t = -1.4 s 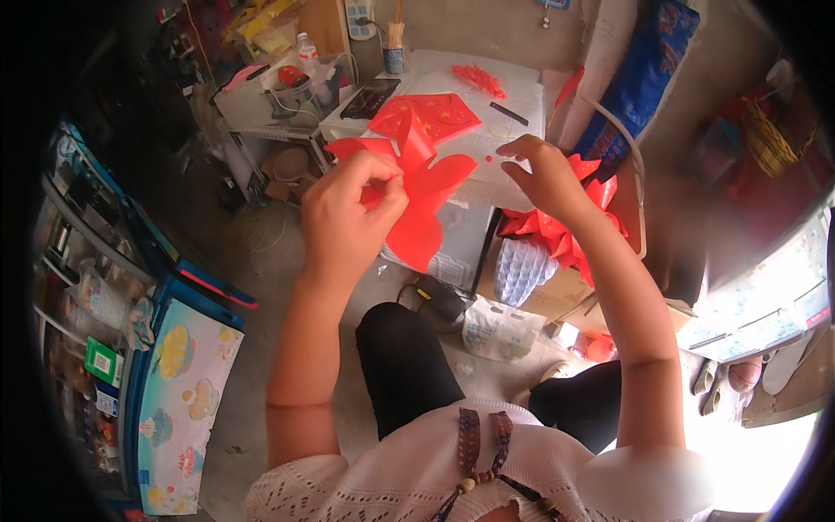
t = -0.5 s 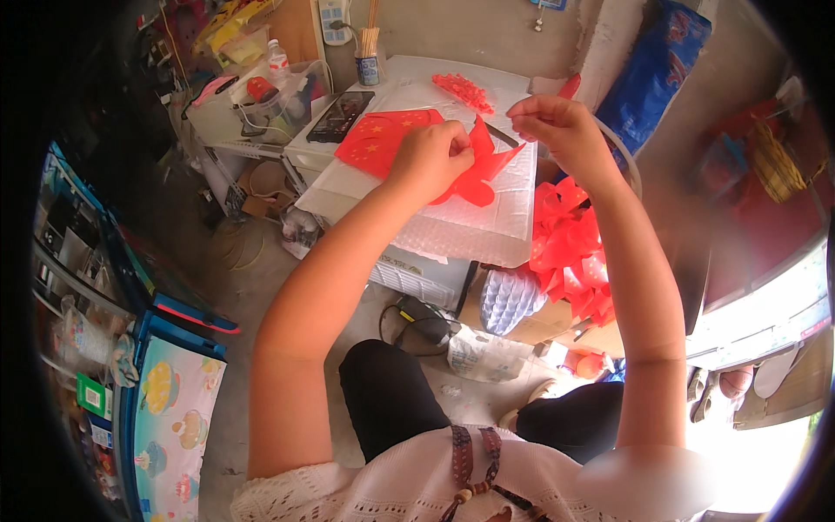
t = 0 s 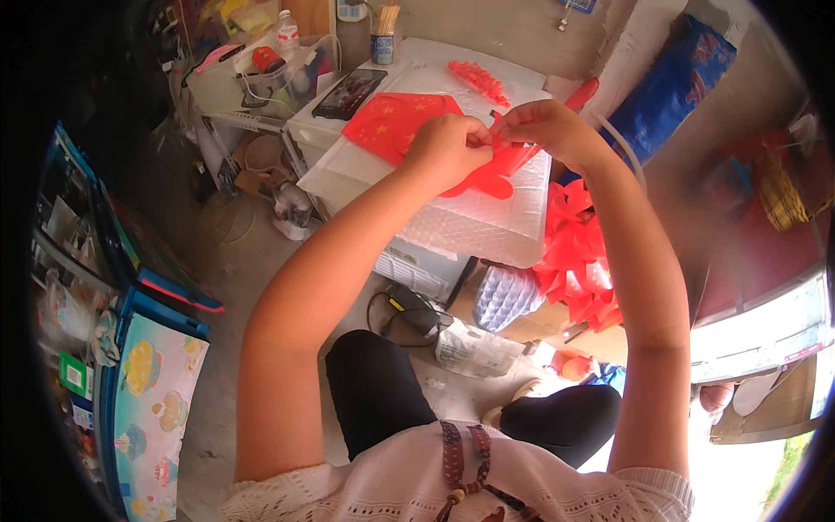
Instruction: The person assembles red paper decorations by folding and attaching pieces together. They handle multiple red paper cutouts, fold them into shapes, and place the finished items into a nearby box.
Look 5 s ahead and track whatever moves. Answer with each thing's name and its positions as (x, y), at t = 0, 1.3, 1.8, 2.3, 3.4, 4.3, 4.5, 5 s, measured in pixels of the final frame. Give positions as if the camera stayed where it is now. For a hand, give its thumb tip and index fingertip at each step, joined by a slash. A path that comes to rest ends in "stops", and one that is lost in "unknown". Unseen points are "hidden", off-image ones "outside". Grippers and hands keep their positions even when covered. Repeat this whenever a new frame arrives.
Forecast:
red star-printed pinwheel head: (496, 163) (504, 164) (498, 158) (414, 105) (555, 362) (565, 372) (563, 372) (585, 368)
left hand: (487, 151)/(482, 145) (494, 149)/(492, 142) (490, 140)/(486, 132) (407, 81)/(410, 68) (523, 384)/(544, 378) (571, 351)/(573, 346) (570, 348)/(571, 347) (592, 349)/(592, 346)
right hand: (506, 136)/(496, 136) (502, 132)/(499, 138) (512, 111)/(505, 117) (656, 165)/(638, 164) (547, 394)/(570, 387) (582, 335)/(585, 323) (574, 337)/(577, 321) (587, 333)/(591, 321)

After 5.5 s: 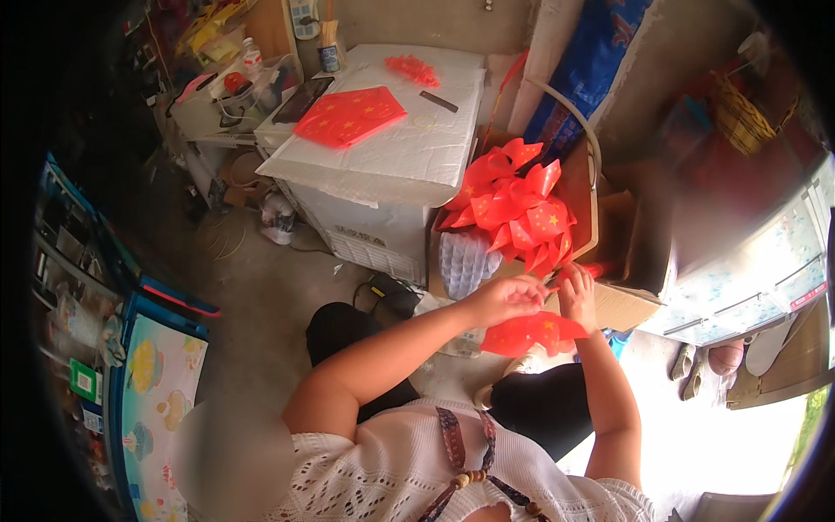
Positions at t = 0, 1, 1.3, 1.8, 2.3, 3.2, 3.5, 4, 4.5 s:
red star-printed pinwheel head: (532, 333) (409, 371) (411, 375) (409, 359) (418, 344) (373, 339) (352, 341) (374, 251) (690, 102)
thin red plastic stick: hidden (491, 277) (501, 294) (513, 316) (557, 334) (483, 306) (464, 308) (490, 288) (688, 209)
left hand: (539, 306)/(547, 302) (421, 340)/(423, 332) (423, 338)/(426, 329) (420, 327)/(426, 315) (424, 317)/(427, 302) (379, 317)/(375, 305) (356, 319)/(352, 309) (314, 310)/(289, 267) (378, 302)/(375, 277)
right hand: (561, 288)/(563, 279) (514, 297)/(519, 269) (509, 301)/(496, 282) (532, 321)/(525, 300) (543, 343)/(536, 315) (490, 313)/(477, 294) (482, 308)/(458, 297) (514, 301)/(511, 291) (671, 226)/(670, 212)

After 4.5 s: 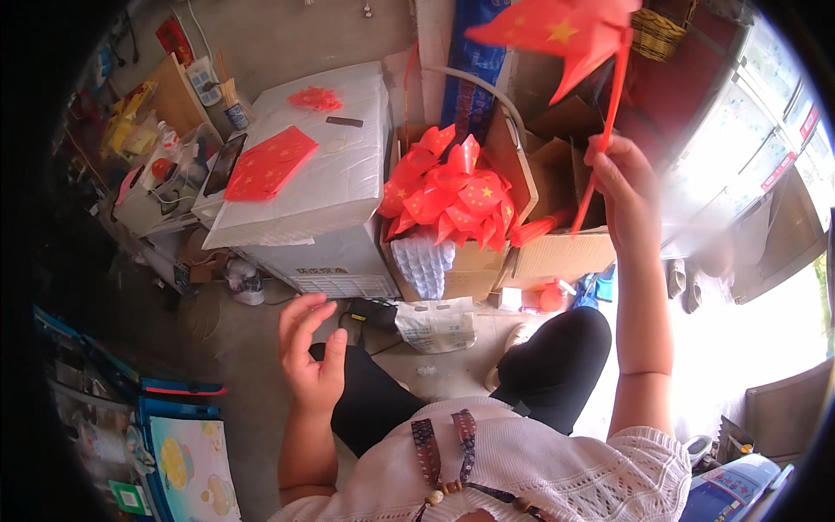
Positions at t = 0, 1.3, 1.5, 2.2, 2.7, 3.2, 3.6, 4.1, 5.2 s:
red star-printed pinwheel head: (568, 29) (496, 178) (487, 178) (498, 171) stops
stack of red pentagonal star-printed sheets: (270, 163) (270, 163) (270, 163) (270, 163) (270, 163) (283, 161) (276, 161) (258, 140) (387, 279)
left hand: (341, 329)/(330, 307) (382, 328)/(379, 312) (383, 327)/(382, 316) (399, 327)/(398, 310) (254, 236)/(250, 210) (275, 204)/(284, 168) (276, 202)/(282, 167) (239, 204)/(206, 170) (378, 325)/(361, 309)
right hand: (593, 156)/(588, 143) (506, 152)/(491, 146) (507, 146)/(501, 145) (376, 451)/(325, 426) (342, 221)/(315, 216) (309, 129)/(321, 134) (292, 124)/(301, 133) (276, 101)/(274, 104) (454, 286)/(438, 266)

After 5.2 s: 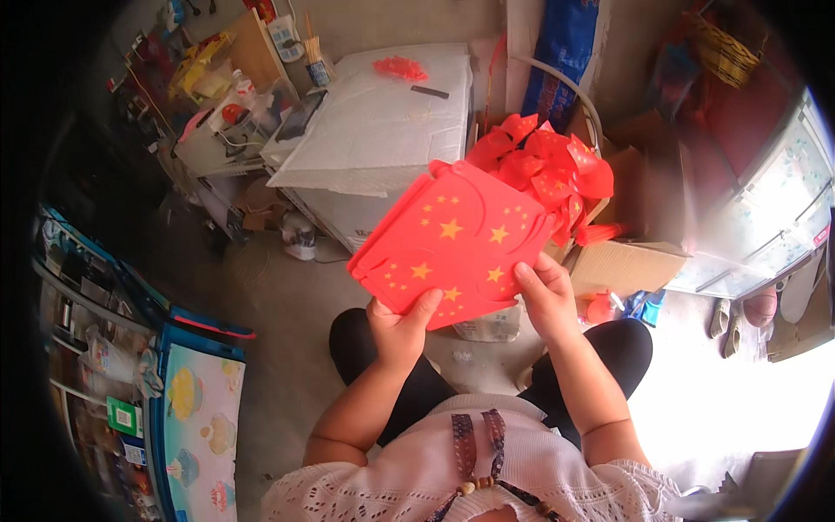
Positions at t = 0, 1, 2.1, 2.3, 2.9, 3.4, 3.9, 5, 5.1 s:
stack of red pentagonal star-printed sheets: (454, 245) (479, 279) (486, 335) (486, 342) (476, 352) (482, 354) (480, 355) (497, 338) (502, 342)
left hand: (434, 290)/(421, 271) (439, 309)/(439, 275) (433, 340)/(461, 301) (433, 348)/(464, 304) (452, 341)/(488, 295) (454, 344)/(495, 294) (452, 348)/(494, 297) (457, 340)/(475, 320) (465, 343)/(478, 327)
right hand: (517, 267)/(504, 244) (514, 335)/(509, 295) (526, 329)/(527, 306) (522, 338)/(517, 325) (521, 346)/(496, 302) (526, 349)/(496, 296) (521, 349)/(492, 299) (540, 343)/(547, 285) (539, 343)/(549, 291)

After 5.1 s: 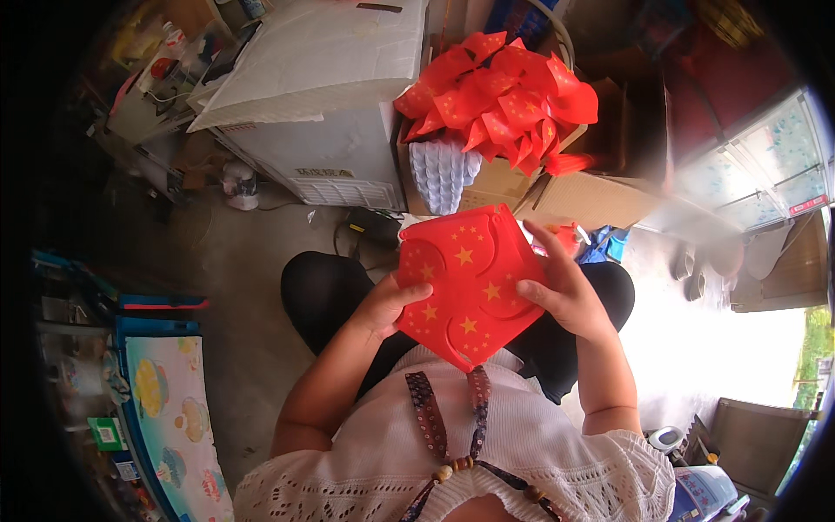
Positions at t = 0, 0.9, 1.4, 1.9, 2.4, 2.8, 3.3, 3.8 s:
stack of red pentagonal star-printed sheets: (470, 284) (480, 300) (478, 299) (465, 269) (364, 121) (315, 29) (318, 46) (318, 46)
single red pentagonal star-printed sheet: hidden hidden hidden hidden hidden hidden (333, 24) outside
left hand: (428, 287)/(440, 267) (418, 280)/(436, 273) (423, 283)/(437, 271) (415, 271)/(416, 250) (300, 152)/(319, 120) (276, 38)/(289, 35) (274, 25)/(279, 35) (202, 35)/(216, 30)
right hand: (516, 287)/(523, 227) (542, 298)/(525, 280) (537, 289)/(516, 274) (516, 264)/(525, 237) (465, 45)/(475, 38) outside/(391, 0) outside outside

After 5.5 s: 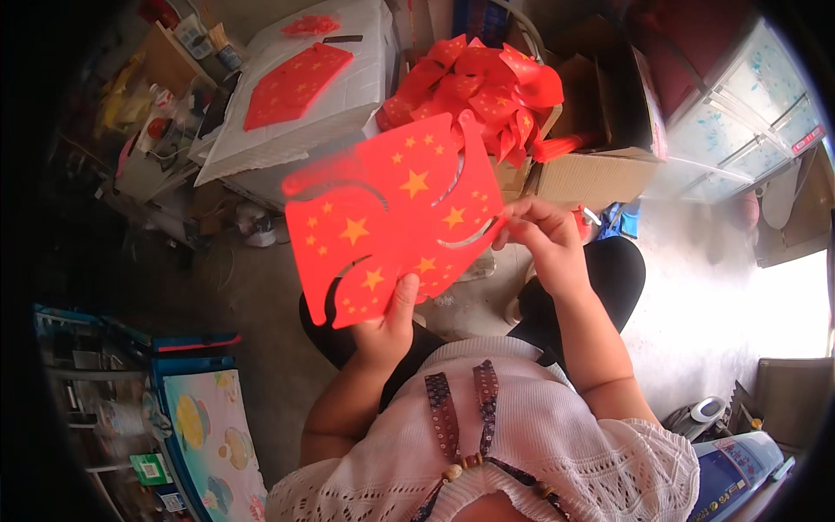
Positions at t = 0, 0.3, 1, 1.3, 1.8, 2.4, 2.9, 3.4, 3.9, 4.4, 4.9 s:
single red pentagonal star-printed sheet: (394, 219) (389, 217) (430, 238) (440, 240) (439, 239) (440, 241) (440, 241) (438, 249) (442, 254) (447, 257) (469, 256)
left hand: (410, 279)/(403, 257) (397, 274)/(391, 251) (419, 293)/(415, 275) (425, 292)/(424, 277) (425, 291)/(423, 271) (424, 290)/(424, 273) (423, 290)/(420, 269) (419, 294)/(418, 272) (424, 296)/(424, 275) (427, 297)/(427, 279) (446, 301)/(449, 267)
right hand: (510, 223)/(494, 213) (514, 239)/(493, 236) (524, 303)/(528, 298) (516, 304)/(522, 297) (510, 303)/(516, 298) (515, 306)/(521, 303) (516, 310)/(515, 303) (516, 328)/(508, 320) (515, 333)/(508, 319) (516, 337)/(515, 326) (520, 305)/(518, 305)

